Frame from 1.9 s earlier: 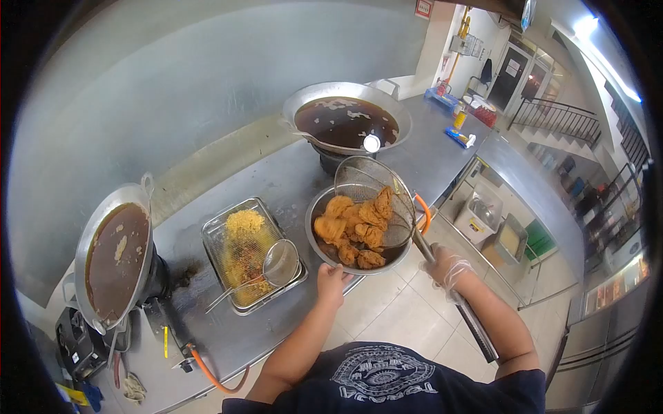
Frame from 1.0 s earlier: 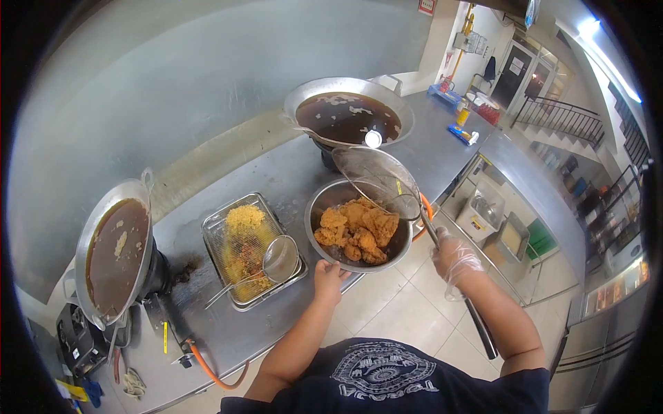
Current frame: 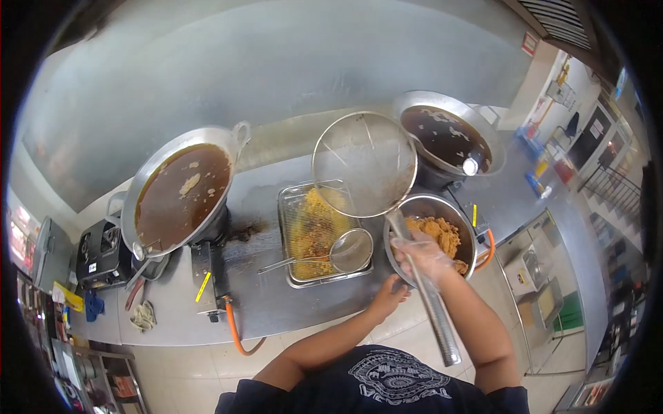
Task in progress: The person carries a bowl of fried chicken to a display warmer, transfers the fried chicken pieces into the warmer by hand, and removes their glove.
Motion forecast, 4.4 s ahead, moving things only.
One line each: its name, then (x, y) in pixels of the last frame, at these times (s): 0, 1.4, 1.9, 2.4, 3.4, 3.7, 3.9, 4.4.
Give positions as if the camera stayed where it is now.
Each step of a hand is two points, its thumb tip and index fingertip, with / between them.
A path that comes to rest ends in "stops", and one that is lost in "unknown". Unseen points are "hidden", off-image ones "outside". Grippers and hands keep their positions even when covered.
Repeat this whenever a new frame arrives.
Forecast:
steel mixing bowl: (431, 240) (435, 249) (440, 284) (413, 351) outside (95, 409) (89, 399) (65, 362)
large long-handled wire strainer: (365, 166) (319, 200) (319, 200) (319, 200) hidden hidden hidden hidden
pile of fried chicken: (433, 236) (434, 252) (443, 284) (412, 349) outside (95, 409) (89, 400) (65, 363)
left hand: (407, 286)/(405, 279) (410, 282)/(397, 263) (402, 297)/(392, 280) (351, 387)/(336, 359) outside outside outside (71, 386)/(72, 385)
right hand: (395, 242)/(399, 243) (459, 282)/(457, 283) (473, 303)/(476, 297) (482, 353)/(488, 334) (116, 391)/(114, 387) (87, 384)/(86, 380) (85, 375)/(84, 372) (67, 346)/(65, 343)

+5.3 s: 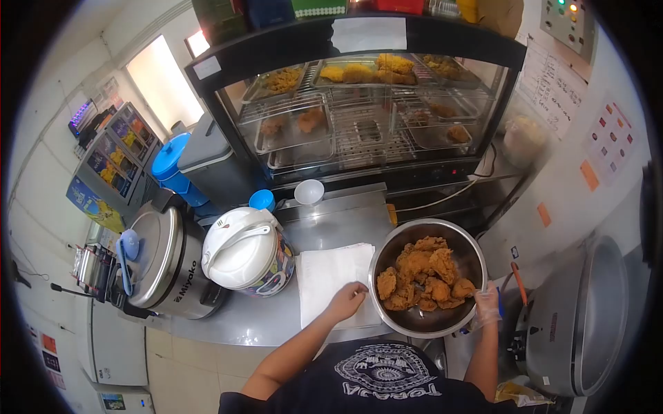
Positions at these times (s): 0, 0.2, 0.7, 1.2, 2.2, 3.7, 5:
steel mixing bowl: (428, 278) (431, 277) (429, 277) (427, 274) (428, 274) (429, 250) (429, 250)
pile of fried chicken: (424, 275) (426, 274) (426, 275) (422, 271) (422, 272) (424, 248) (423, 249)
stack of white paper sheets: (336, 285) (335, 286) (334, 291) (331, 296) (337, 293) (339, 293) (331, 307)
left hand: (363, 296)/(365, 289) (362, 275)/(363, 262) (370, 270)/(360, 250) (369, 272)/(357, 248) (316, 313)/(294, 300) (360, 264)/(346, 248) (327, 292)/(330, 289)
right hand: (477, 293)/(480, 286) (477, 285)/(480, 280) (476, 288)/(479, 282) (472, 286)/(475, 280) (471, 289)/(473, 284) (468, 276)/(471, 268) (468, 271)/(471, 262)

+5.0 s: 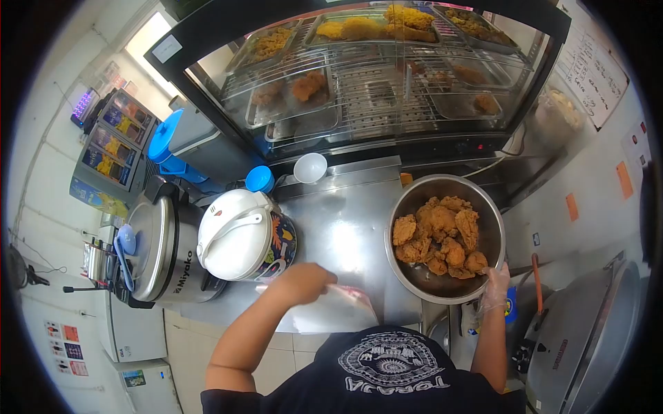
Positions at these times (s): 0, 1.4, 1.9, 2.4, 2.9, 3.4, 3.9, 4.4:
steel mixing bowl: (445, 239) (399, 223) (400, 223) (406, 221) (402, 221) (395, 221) (395, 221) (390, 218)
pile of fried chicken: (439, 237) (399, 223) (400, 221) (408, 219) (404, 218) (397, 218) (397, 217) (389, 215)
stack of white paper sheets: (329, 305) (345, 291) stops
sliding glass warmer door: (461, 72) (461, 72) (470, 74) (461, 75) (385, 72) (374, 68) (352, 76) (352, 76)
left hand: (323, 291)/(328, 287) (337, 237)/(332, 229) (491, 137)/(516, 121) (475, 99)/(510, 91) (441, 126)/(463, 97) (453, 97)/(467, 73) (368, 178)/(366, 158) (323, 232)/(313, 219)
right hand: (486, 269)/(491, 258) (448, 239)/(450, 234) (446, 237)/(450, 236) (446, 239)/(450, 241) (443, 239)/(447, 237) (437, 240)/(441, 238) (437, 240)/(440, 237) (434, 236)/(439, 227)

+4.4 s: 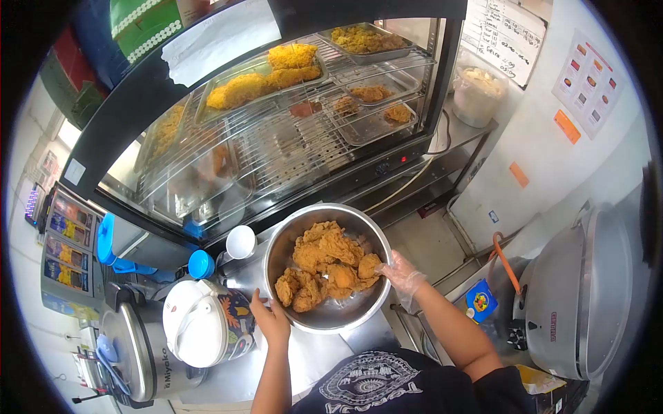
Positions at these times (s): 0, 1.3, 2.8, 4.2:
long fried chicken piece: (369, 93) (364, 90) (358, 130) (356, 131)
right hand: (379, 269)/(381, 258) (365, 90)/(372, 85) (367, 129)/(373, 120) (414, 118)/(409, 116)

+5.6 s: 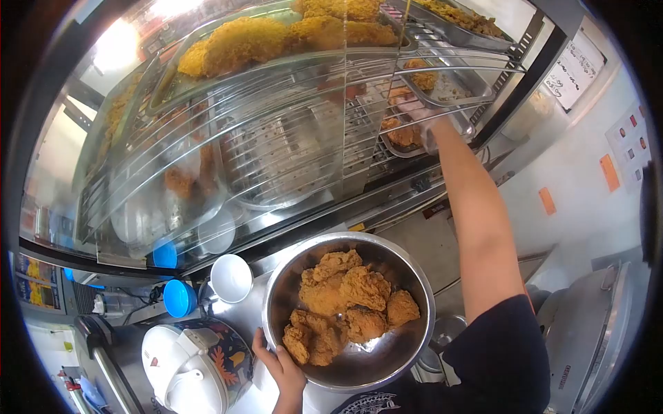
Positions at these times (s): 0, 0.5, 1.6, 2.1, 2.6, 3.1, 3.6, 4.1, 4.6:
steel mixing bowl: (348, 312) (349, 313) (350, 315) (350, 317) (348, 322) (344, 330) (343, 328) stops
pile of fried chicken: (342, 303) (344, 305) (344, 308) (345, 309) (337, 320) (318, 355) (319, 354) (316, 348) (315, 350)
rectangular steel tray: (414, 126) (414, 126) (421, 124) (450, 162) (446, 285) (376, 293) (376, 293) (370, 290) (369, 289)
long fried chicken piece: (402, 134) (402, 134) (402, 134) (429, 165) (441, 316) (359, 329) (362, 329) (356, 328) (354, 329)
rounded fried chicken piece: (401, 98) (504, 117) (455, 78) stops
left hand: (277, 349)/(259, 331) (278, 350)/(259, 333) (279, 351)/(259, 334) (278, 350)/(257, 334) (278, 352)/(263, 336) (281, 351)/(267, 338) (285, 334)/(257, 318) (282, 323)/(261, 303) (283, 325)/(260, 306)
right hand: (404, 100)/(410, 95) (502, 125)/(514, 114) (433, 134)/(431, 140) (476, 189)/(474, 184) (505, 301)/(500, 295) (444, 301)/(443, 302) (444, 301)/(441, 298) (441, 298)/(440, 299) (461, 91)/(464, 109)

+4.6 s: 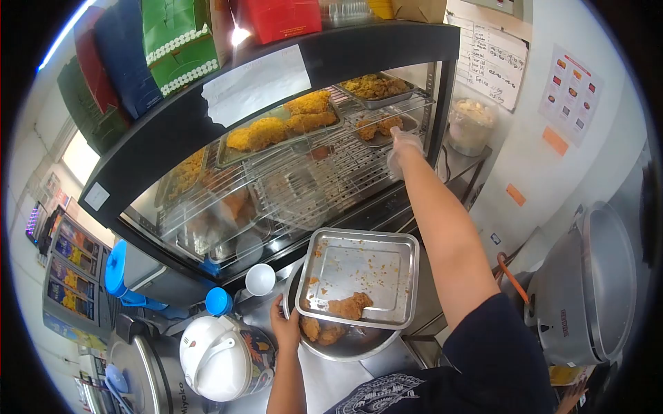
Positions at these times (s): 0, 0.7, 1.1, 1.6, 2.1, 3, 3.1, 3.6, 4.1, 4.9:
pile of fried chicken: (323, 329) (321, 331) (322, 331) (322, 331) (322, 331) (345, 303) (345, 299) (346, 299) (343, 298) (339, 299)
rectangular steel tray: (358, 277) (358, 277) (358, 277) (358, 277) (358, 277) (403, 239) (418, 214) (395, 146) (380, 131) (378, 134)
rectangular steel tray: (384, 127) (424, 169) (431, 187) (382, 154) (375, 153) stops
long fried chicken piece: (350, 305) (350, 305) (350, 305) (350, 305) (350, 305) (400, 267) (414, 239) (373, 146) (350, 131) (351, 131)
small fried chicken piece: (367, 129) (433, 180) (434, 198) (374, 162) (361, 149) (361, 149) (361, 149) hidden hidden hidden
rounded fried chicken piece: (390, 125) (454, 169) (457, 189) (396, 158) (382, 144) (382, 144) (382, 144) hidden hidden hidden
large fried chicken piece: hidden hidden hidden hidden hidden hidden (358, 279) (358, 279) (356, 278) (355, 264)
right hand: (391, 133)/(397, 144) (476, 182)/(472, 182) (474, 201)/(474, 205) (406, 163)/(400, 164) (413, 268)/(424, 272) (462, 242)/(456, 244) (479, 223)/(474, 226) (421, 157)/(416, 159) (393, 142)/(389, 141) (357, 263)/(356, 260)

